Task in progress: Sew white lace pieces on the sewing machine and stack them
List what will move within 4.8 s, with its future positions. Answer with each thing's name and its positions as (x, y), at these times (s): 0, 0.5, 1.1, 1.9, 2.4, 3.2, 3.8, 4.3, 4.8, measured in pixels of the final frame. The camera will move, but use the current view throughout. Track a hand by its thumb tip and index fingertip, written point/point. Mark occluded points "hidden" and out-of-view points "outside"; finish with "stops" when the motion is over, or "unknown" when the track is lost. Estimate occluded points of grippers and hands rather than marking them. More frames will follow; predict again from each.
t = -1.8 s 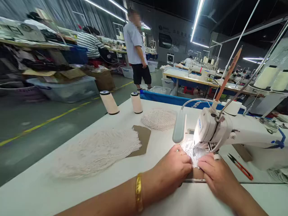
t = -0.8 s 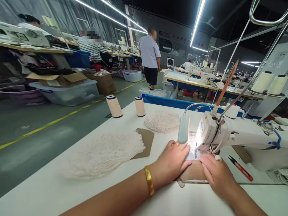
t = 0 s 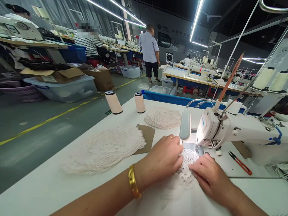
white lace piece: (184, 171) (188, 181) (190, 181) (192, 183) (192, 183) (193, 184) (194, 184) (194, 183) (196, 180)
left hand: (179, 155)/(175, 162) (184, 167)/(188, 160) (196, 160)/(189, 165) (198, 164)/(199, 164) (199, 163)/(191, 169) (201, 164)/(192, 171) (201, 161)/(201, 164) (194, 157)/(189, 164) (193, 164)/(193, 171)
right hand: (197, 172)/(188, 171) (200, 162)/(198, 160) (199, 163)/(198, 162) (202, 163)/(201, 169) (198, 163)/(199, 168) (199, 163)/(201, 170) (200, 160)/(200, 167) (200, 159)/(202, 165) (200, 157)/(198, 160)

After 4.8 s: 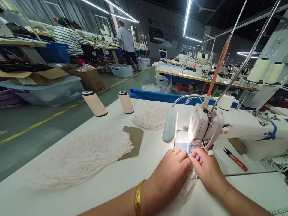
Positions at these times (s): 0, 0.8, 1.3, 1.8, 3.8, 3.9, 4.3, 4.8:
white lace piece: (190, 183) (186, 171) (186, 167) (187, 157) (185, 150) (185, 150) (184, 147) (185, 141)
left hand: (186, 166)/(186, 174) (183, 162)/(188, 164) unknown
right hand: (194, 158)/(192, 161) (198, 159)/(190, 157) (198, 158)/(191, 156) (194, 166)/(191, 166) (199, 164)/(191, 164) (200, 164)/(191, 164) (199, 161)/(192, 161) (197, 160)/(190, 158)

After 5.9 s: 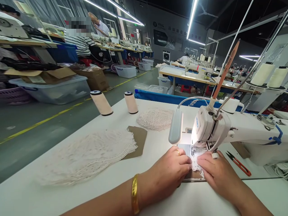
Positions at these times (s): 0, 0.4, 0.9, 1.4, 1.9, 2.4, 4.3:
white lace piece: (196, 163) (197, 160) (196, 154) (191, 141) (182, 126) (175, 115) hidden
left hand: (187, 170)/(193, 174) (187, 168)/(192, 172) (187, 164)/(190, 169) (188, 145)/(188, 150) unknown
right hand: (206, 167)/(197, 169) (206, 165)/(196, 164) (206, 166)/(195, 168) (205, 161)/(193, 153) (205, 159)/(195, 154) (203, 163)/(195, 160) (202, 167)/(196, 165)

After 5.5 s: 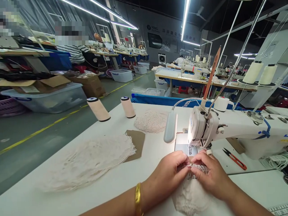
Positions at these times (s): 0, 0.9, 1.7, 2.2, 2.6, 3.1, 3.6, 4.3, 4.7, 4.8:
white lace piece: (191, 191) (190, 191) (194, 188) (194, 185) (192, 179) (192, 175) (193, 162) (194, 156) (192, 158) (192, 159)
left hand: (188, 166)/(183, 172) (192, 167)/(188, 171) (190, 166)/(188, 174) (190, 166)/(189, 169) (190, 168)/(190, 165) (191, 167)/(189, 165) (182, 172)/(182, 178) (190, 164)/(187, 167) (194, 167)/(190, 172) (194, 166)/(186, 173)
right hand: (194, 167)/(192, 166) (197, 165)/(197, 172) (196, 160)/(194, 162) (198, 161)/(190, 161) (198, 159)/(191, 157) (199, 158)/(191, 153) (197, 175)/(196, 177) (201, 154)/(198, 157) (201, 158)/(198, 164) (201, 159)/(198, 165)

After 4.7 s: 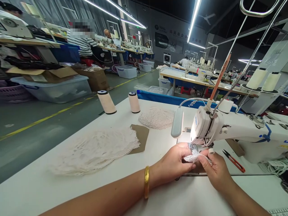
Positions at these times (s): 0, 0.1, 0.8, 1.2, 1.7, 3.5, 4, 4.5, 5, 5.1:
white lace piece: (193, 156) (192, 157) (193, 158) (192, 154) (192, 154) (188, 143) (187, 140) (190, 169) stops
left hand: (194, 164)/(190, 169) (194, 163)/(187, 170) (191, 171)/(189, 180) (190, 162)/(188, 171) (195, 154)/(189, 164) (187, 152)/(188, 159) (186, 153)/(184, 151) (183, 158)/(183, 167) (187, 165)/(190, 169) (187, 164)/(189, 168)
right hand: (201, 156)/(198, 162) (201, 158)/(198, 163) (196, 170)/(202, 179) (197, 162)/(200, 170) (199, 156)/(193, 152) (204, 162)/(192, 156) (204, 159)/(192, 152) (203, 164)/(199, 171) (203, 167)/(193, 170) (203, 167)/(193, 169)

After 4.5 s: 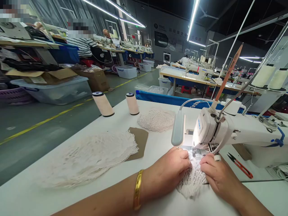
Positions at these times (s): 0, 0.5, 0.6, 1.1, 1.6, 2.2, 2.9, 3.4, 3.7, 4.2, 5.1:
white lace piece: (194, 175) (196, 177) (196, 175) (196, 162) (193, 154) (190, 142) (181, 165) (181, 180) (191, 192) (194, 195) (194, 197)
left hand: (186, 163)/(186, 173) (191, 171)/(193, 176) (191, 170)/(193, 174) (190, 174)/(193, 183) (185, 172)/(186, 181) (191, 157)/(191, 161) (175, 163)/(170, 168) (175, 155)/(174, 160) (186, 163)/(186, 173) (190, 164)/(199, 165) (192, 165)/(195, 171)
right hand: (208, 169)/(203, 177) (207, 173)/(197, 176) (208, 172)/(197, 175) (208, 171)/(196, 171) (206, 171)/(196, 173) (208, 164)/(195, 153) (190, 186)/(179, 176) outside (197, 180)/(196, 168) (203, 170)/(203, 177) (202, 173)/(198, 171)

